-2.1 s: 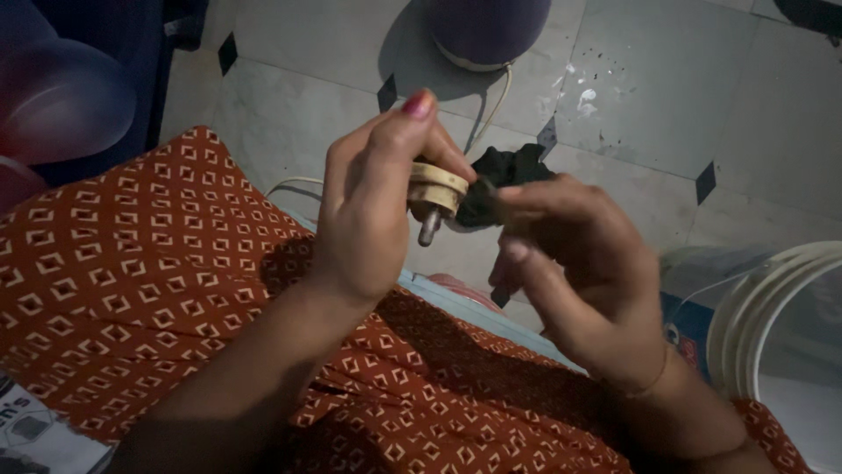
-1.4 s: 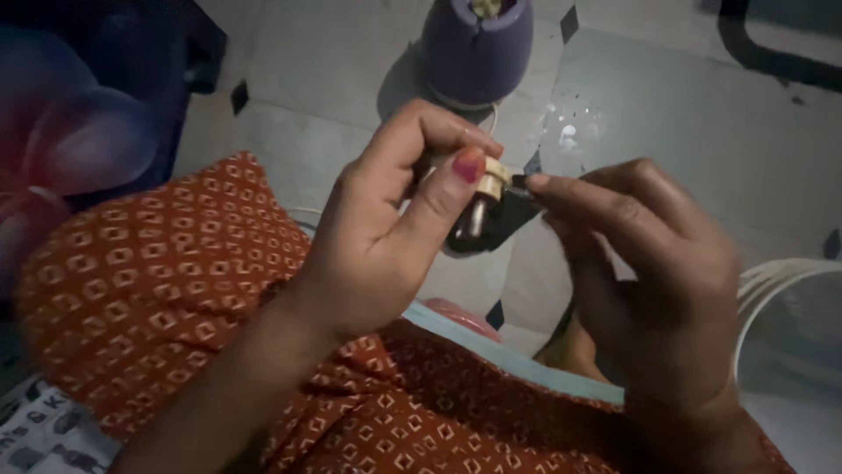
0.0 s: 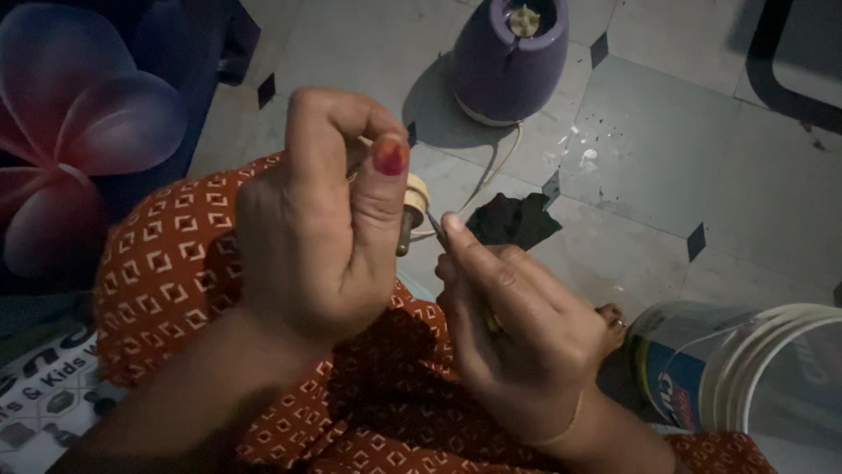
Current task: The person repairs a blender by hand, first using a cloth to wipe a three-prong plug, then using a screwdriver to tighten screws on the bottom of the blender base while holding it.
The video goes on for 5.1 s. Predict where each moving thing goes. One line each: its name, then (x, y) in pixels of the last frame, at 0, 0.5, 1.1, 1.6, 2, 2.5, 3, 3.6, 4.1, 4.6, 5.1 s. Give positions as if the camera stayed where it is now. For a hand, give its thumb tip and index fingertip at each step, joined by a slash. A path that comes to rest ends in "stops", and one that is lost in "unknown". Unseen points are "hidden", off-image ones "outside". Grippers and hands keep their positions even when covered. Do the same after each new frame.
cream three-prong plug with cord: (413, 201) (414, 219) (423, 254) (434, 268) (420, 253) (415, 247) (412, 254) (413, 257) (412, 250) stops
yellow-handled screwdriver: (460, 267) (451, 257) (472, 273) (457, 277) (468, 272) (482, 265) (494, 258) (464, 296) (457, 294) (451, 293) (459, 293)
left hand: (386, 141)/(377, 129) (404, 159)/(390, 175) (393, 293)/(406, 223) (424, 305)/(407, 249) (461, 297)/(428, 216) (451, 286)/(425, 218) (398, 286)/(407, 207) (431, 277)/(397, 253) (447, 292)/(406, 249) (437, 286)/(426, 218) (430, 294)/(437, 209)
right hand: (447, 265)/(452, 205) (469, 288)/(454, 238) (501, 266)/(488, 251) (483, 306)/(470, 260) (469, 325)/(454, 272) (453, 304)/(448, 262) (509, 298)/(483, 235) (492, 343)/(485, 313) (473, 341)/(465, 301) (465, 339)/(461, 301) (468, 341)/(460, 294)

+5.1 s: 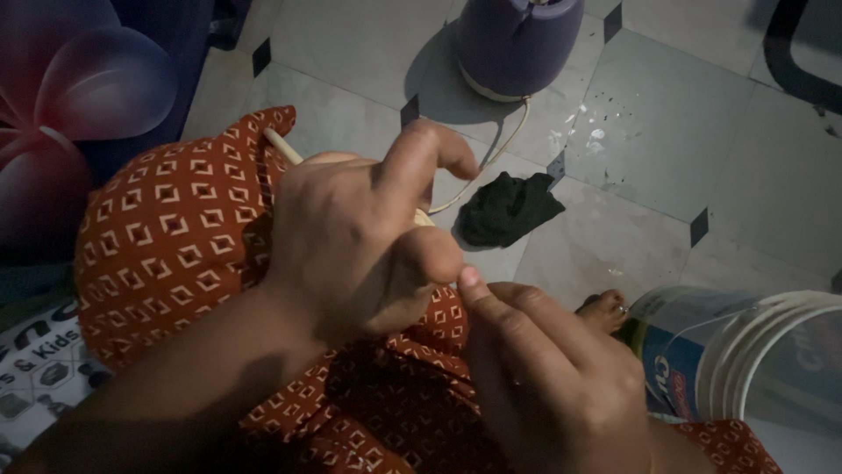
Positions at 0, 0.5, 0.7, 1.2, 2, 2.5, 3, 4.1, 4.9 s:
cream three-prong plug with cord: (422, 220) (420, 218) (425, 221) (422, 226) (426, 229) (431, 232) (438, 242) (442, 242) (417, 233)
yellow-handled screwdriver: (465, 271) (474, 272) hidden hidden hidden (465, 272) hidden (456, 268) (485, 293)
left hand: (446, 267)/(447, 179) (463, 266)/(443, 164) (462, 271)/(440, 173) (459, 271)/(438, 181) (454, 271)/(442, 185) (475, 281)/(452, 169) (497, 253)/(461, 186) (481, 251)/(456, 194) (400, 257)/(428, 162)
right hand: (474, 321)/(468, 271) (498, 330)/(485, 281) (496, 332)/(484, 284) (477, 328)/(472, 291) (473, 326)/(468, 288) (491, 336)/(478, 285) (485, 336)/(476, 295) (486, 334)/(477, 283) (527, 355)/(499, 302)

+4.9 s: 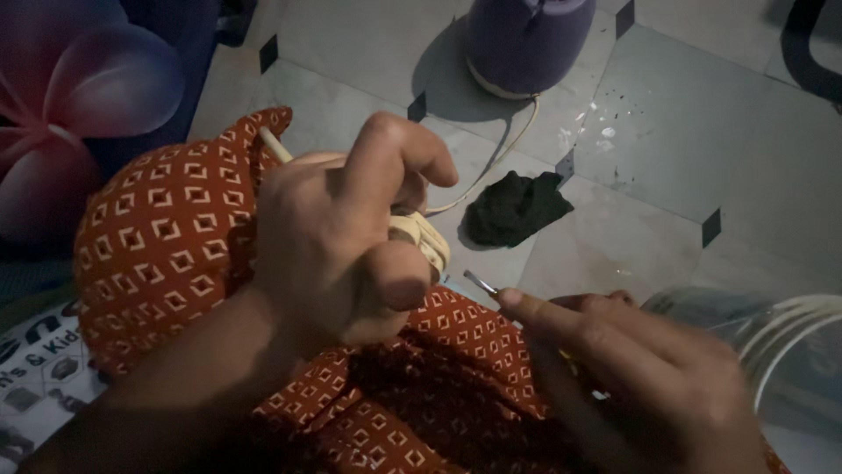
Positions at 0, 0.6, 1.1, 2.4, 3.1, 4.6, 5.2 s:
cream three-prong plug with cord: (424, 242) (435, 241) (417, 197) (504, 122) (522, 105) hidden hidden
yellow-handled screwdriver: (495, 294) (464, 267) (611, 119) (616, 319) stops
dark green cloth: (517, 208) (517, 208) (517, 208) (661, 174) (517, 183) (547, 144) (544, 175)
left hand: (404, 276)/(435, 164) (442, 267)/(413, 240) (477, 194)/(436, 166) (487, 49)/(527, 80) (498, 90)/(509, 91) (536, 142)/(521, 133) (534, 144)/(502, 134)
right hand: (538, 360)/(510, 305) (498, 315)/(483, 259) (617, 155)/(626, 114) (777, 171)/(795, 130) (530, 187)/(562, 169) (552, 185)/(585, 153) (555, 172)/(558, 148)

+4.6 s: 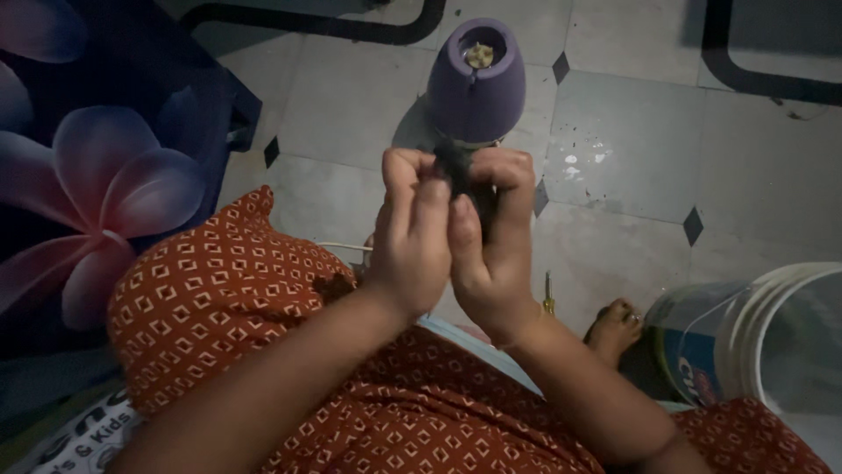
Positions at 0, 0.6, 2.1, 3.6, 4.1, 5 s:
cream three-prong plug with cord: hidden hidden (399, 167) (402, 200) stops
dark green cloth: (460, 178) (476, 204) (426, 181) (434, 209) (437, 228) (437, 222)
left hand: (437, 176)/(434, 174) (450, 180)/(431, 178) (376, 133)/(405, 143) (395, 153)/(398, 174) (382, 152)/(389, 169) (378, 156)/(398, 172)
right hand: (452, 202)/(468, 176) (466, 196)/(464, 179) (415, 218)/(418, 175) (442, 226)/(418, 202) (432, 240)/(431, 224) (410, 229)/(429, 200)

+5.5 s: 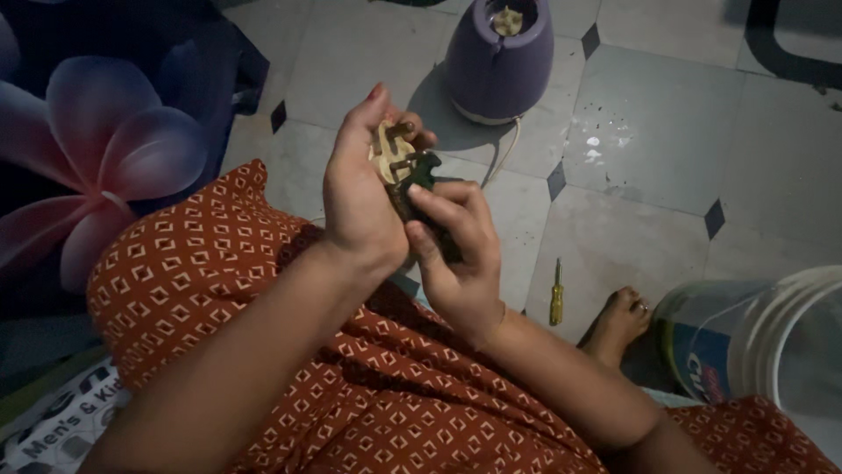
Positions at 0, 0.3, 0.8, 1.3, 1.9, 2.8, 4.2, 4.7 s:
cream three-prong plug with cord: (393, 153) (381, 147) (387, 163) (405, 192) (354, 119) hidden hidden (475, 137)
dark green cloth: (428, 198) (419, 228) (429, 212) (440, 265) (494, 251) (535, 221) stops
purple blender base: (499, 55) (499, 55) (499, 55) (499, 55) (499, 55) (499, 55) (499, 55) outside
left hand: (369, 95)/(387, 123) (353, 86)/(370, 117) (361, 117)/(377, 125) (393, 148)/(397, 154) (310, 57)/(336, 70) (435, 244)/(430, 245) (480, 130)/(500, 109) (546, 28)/outside
right hand: (412, 224)/(417, 188) (421, 243)/(417, 226) (410, 234)/(415, 213) (417, 236)/(414, 235) (474, 224)/(484, 206) outside/(795, 33) (588, 135)/(589, 121) (577, 83)/(558, 96)

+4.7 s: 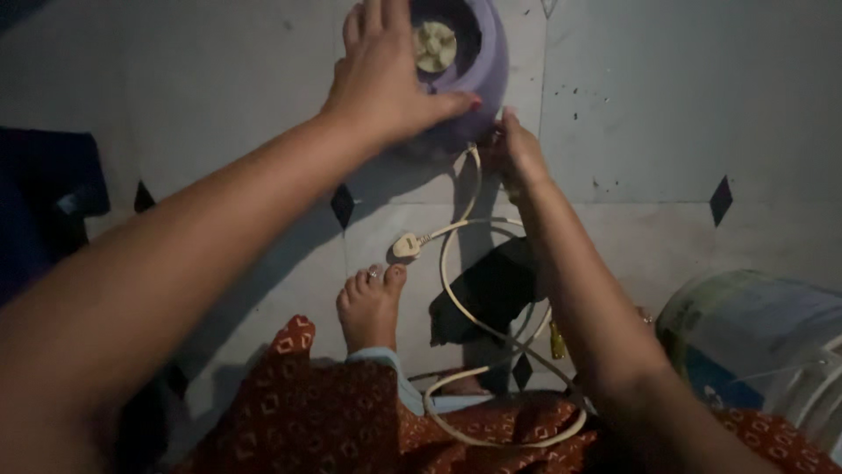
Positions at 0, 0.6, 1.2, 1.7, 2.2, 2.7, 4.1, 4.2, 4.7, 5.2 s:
yellow-handled screwdriver: (556, 340) (556, 340) (556, 340) (556, 340) (556, 340) (556, 340) (464, 393) (477, 401) (291, 229) (318, 203)
dark green cloth: (487, 292) (487, 292) (487, 292) (487, 292) (487, 292) (487, 292) (487, 292) (487, 292) (500, 311) (450, 271)
purple blender base: (450, 76) (383, 135) (293, 215) (345, 213) (352, 258) (371, 246) stops
left hand: (463, 103)/outside (387, 238)/(284, 135) (358, 270)/(271, 226) (375, 268)/(354, 235) (288, 241)/(284, 231) (251, 238)/(240, 234) (452, 401)/(470, 355) (449, 407)/(470, 366) (297, 257)/(278, 244) (315, 226)/(298, 219)
right hand: (509, 107)/(487, 121) (491, 96)/(450, 95) (384, 225)/(415, 141) (384, 300)/(387, 261) (410, 326)/(397, 322) (470, 348)/(472, 315) (498, 429)/(497, 388) (491, 442)/(495, 390) (530, 339)/(525, 323) (430, 240)/(443, 200)

